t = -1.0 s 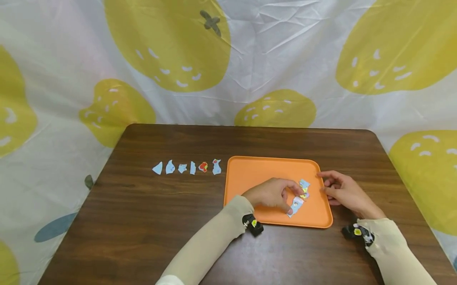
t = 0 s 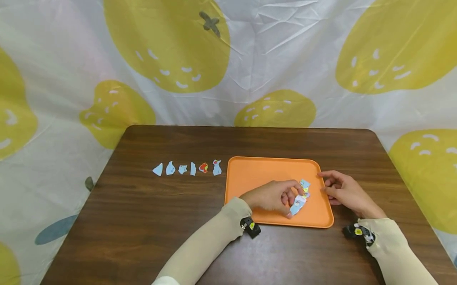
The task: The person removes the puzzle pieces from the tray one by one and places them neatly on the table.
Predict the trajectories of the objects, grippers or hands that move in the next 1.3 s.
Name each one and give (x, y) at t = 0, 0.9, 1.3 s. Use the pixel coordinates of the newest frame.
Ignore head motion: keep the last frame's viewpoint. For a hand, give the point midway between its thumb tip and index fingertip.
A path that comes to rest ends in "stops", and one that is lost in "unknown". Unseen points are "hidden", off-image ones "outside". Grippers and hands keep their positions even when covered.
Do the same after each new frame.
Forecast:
long light blue and white puzzle piece: (298, 205) (300, 192) (298, 192)
left hand: (296, 202) (298, 189) (297, 187)

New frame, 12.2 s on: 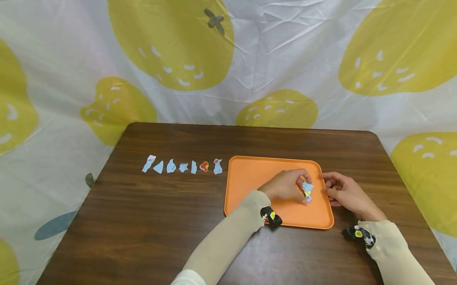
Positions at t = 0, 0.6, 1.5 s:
blue, yellow and purple puzzle piece: (307, 192) (309, 191) (308, 177)
left hand: (307, 191) (310, 187) (306, 173)

